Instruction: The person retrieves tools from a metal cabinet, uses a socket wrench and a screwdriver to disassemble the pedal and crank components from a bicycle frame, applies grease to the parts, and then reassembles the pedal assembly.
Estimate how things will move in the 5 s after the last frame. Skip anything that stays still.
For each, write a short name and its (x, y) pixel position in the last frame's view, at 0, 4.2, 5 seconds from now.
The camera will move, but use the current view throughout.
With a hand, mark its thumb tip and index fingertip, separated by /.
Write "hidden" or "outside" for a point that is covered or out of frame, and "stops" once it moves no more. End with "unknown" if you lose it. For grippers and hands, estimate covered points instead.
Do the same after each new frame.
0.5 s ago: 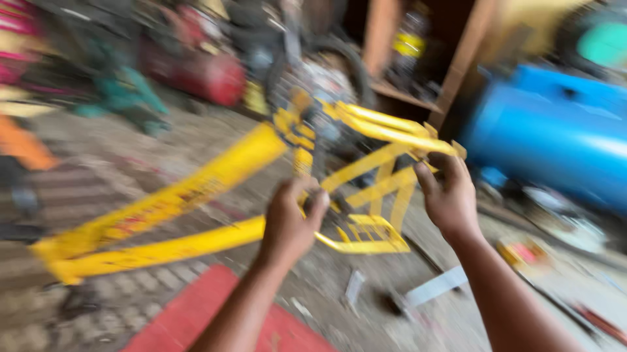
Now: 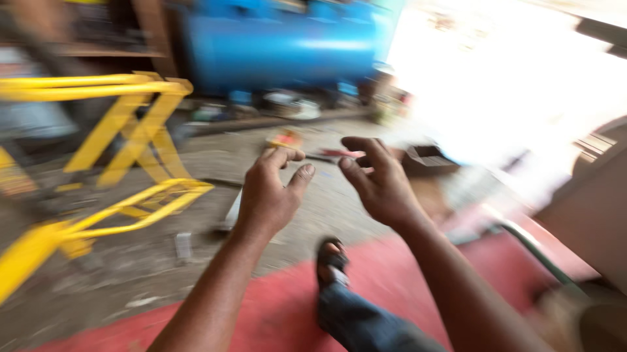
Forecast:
right hand: (344, 162)/(345, 143) outside unknown

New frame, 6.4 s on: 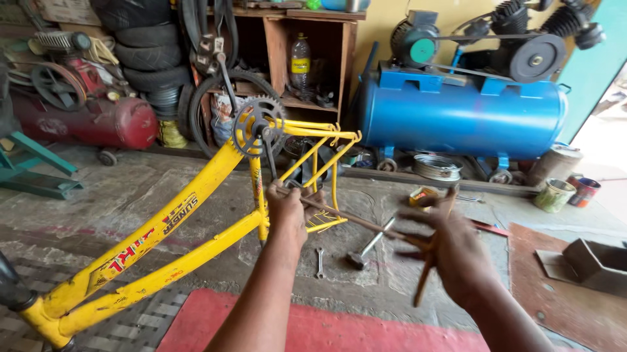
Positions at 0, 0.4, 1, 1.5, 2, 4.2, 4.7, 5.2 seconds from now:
T-handle socket wrench with brown handle: (367, 225) (354, 244) (347, 240) (355, 249) (467, 340) hidden hidden hidden
left hand: (296, 189)/(282, 179) (309, 210)/(310, 209) (308, 206)/(303, 202) (316, 211)/(303, 212) (420, 274)/(408, 244) unknown
right hand: (433, 206)/(417, 205) (390, 264)/(382, 257) (379, 258)/(371, 253) (382, 261)/(378, 252) (442, 298)/(431, 283) unknown

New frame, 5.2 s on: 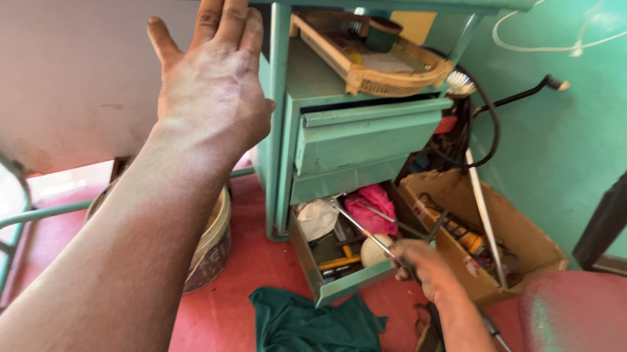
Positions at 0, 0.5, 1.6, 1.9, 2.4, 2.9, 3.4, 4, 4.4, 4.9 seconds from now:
T-handle socket wrench with yellow handle: (345, 254) (345, 254) (345, 254) (345, 254) (345, 254) (345, 254) (345, 254) (340, 236) (372, 197) (182, 274)
dark-handled T wrench with large socket: (370, 236) (253, 265) (286, 251) (286, 257) (260, 243) (226, 242) (218, 254) (218, 257) (224, 254) (186, 233)
thin T wrench with black handle: hidden hidden (362, 231) (366, 209) (351, 184) (252, 242) (231, 253) (229, 257) (236, 253) (213, 218)
steel T wrench with dark handle: hidden hidden hidden hidden hidden hidden hidden hidden (393, 207) (344, 213)
left hand: (259, 104)/(252, 4) (269, 222)/(264, 237) (292, 261)/(297, 274) (288, 273)/(290, 289) (291, 250)/(292, 245) (268, 250)/(275, 243) (249, 261)/(253, 256) (244, 268)/(247, 262) (250, 266)/(252, 260) (235, 223)/(245, 234)
right hand: (390, 258)/(389, 260) (249, 281)/(247, 285) (345, 228)/(347, 221) (364, 216)/(371, 211) (402, 227)/(384, 199) (298, 277)/(293, 263) (346, 230)/(350, 225) (352, 231)/(355, 226) (418, 199)/(422, 195) (399, 225)/(383, 213)

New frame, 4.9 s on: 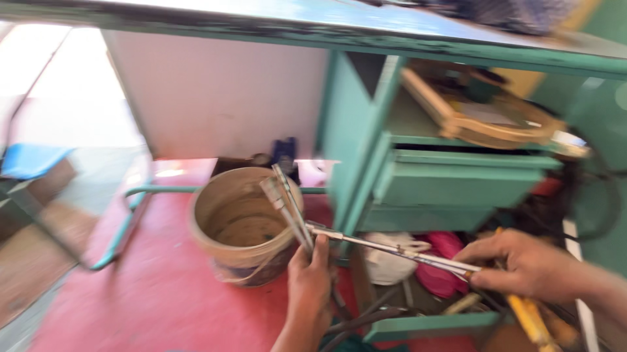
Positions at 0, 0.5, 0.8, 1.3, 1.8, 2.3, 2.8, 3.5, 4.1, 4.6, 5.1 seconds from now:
T-handle socket wrench with yellow handle: (416, 257) outside outside outside hidden hidden hidden hidden hidden hidden hidden
dark-handled T wrench with large socket: (302, 237) outside outside outside outside stops
thin T wrench with black handle: (305, 230) outside outside outside outside stops
steel T wrench with dark handle: (411, 256) outside outside outside outside stops
left hand: (320, 239)/(326, 250) outside outside outside outside unknown
right hand: (473, 281)/(456, 265) (104, 251)/(90, 249) outside outside outside unknown

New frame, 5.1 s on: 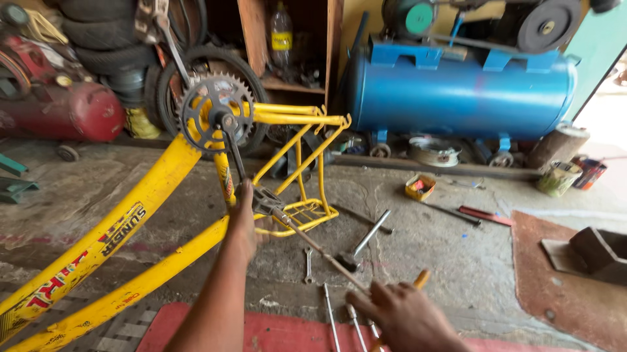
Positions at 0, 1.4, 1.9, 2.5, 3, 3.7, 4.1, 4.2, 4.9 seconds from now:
T-handle socket wrench with yellow handle: (331, 260) (354, 257) (354, 266) (354, 264) (351, 265) (348, 269) (343, 263) (345, 265) (341, 271)
black bicycle pedal: (265, 201) (271, 244) stops
left hand: (251, 185)/(260, 196) (352, 251)/(364, 254) (339, 251)/(353, 254) (336, 251)/(351, 253) (331, 248)/(347, 251) (325, 246)/(338, 251) (326, 245)/(338, 251) (324, 244)/(337, 250) (317, 247)/(330, 251)
right hand: (373, 322)/(350, 292) (399, 347)/(388, 325) outside/(369, 351) outside/(373, 340) outside/(380, 316) outside/(377, 327) (411, 343)/(407, 300) (419, 330)/(415, 287) (423, 311)/(415, 285)

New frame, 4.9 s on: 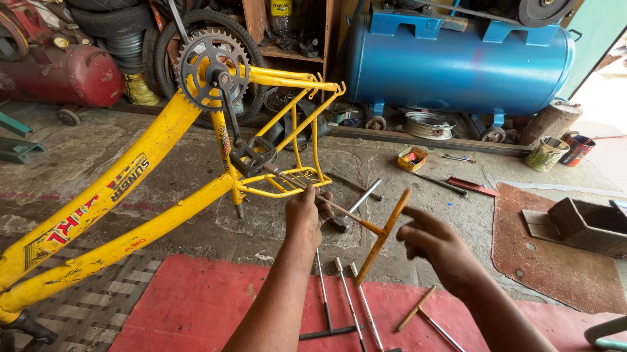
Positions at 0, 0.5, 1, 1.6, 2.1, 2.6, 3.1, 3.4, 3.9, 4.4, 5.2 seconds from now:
T-handle socket wrench with yellow handle: (331, 205) (335, 204) (329, 233) (245, 153) (192, 150) (204, 185) (269, 60) (271, 67) (339, 139) (316, 224) (303, 201)
black bicycle pedal: (254, 156) (254, 156) (254, 156) (254, 156) (254, 156) (254, 156) (254, 156) (267, 140) (264, 130) (271, 120) (276, 125)
left hand: (309, 185)/(321, 189) (310, 185)/(322, 190) (324, 208)/(332, 221) (282, 174)/(277, 176) (226, 161)/(224, 167) (233, 184)/(232, 185) (216, 149)/(229, 159) (244, 134)/(260, 130) (242, 141)/(266, 147) (257, 115)/(273, 118) (263, 114)/(273, 116)
right hand: (403, 237)/(398, 218) (391, 252)/(384, 246) (367, 193)/(370, 178) (329, 187)/(304, 193) (309, 173)/(268, 174) (246, 195)/(246, 190) (254, 89)/(255, 93) (261, 87)/(262, 91) (323, 148)/(323, 150) (314, 229)/(315, 231) (289, 137)/(290, 135)

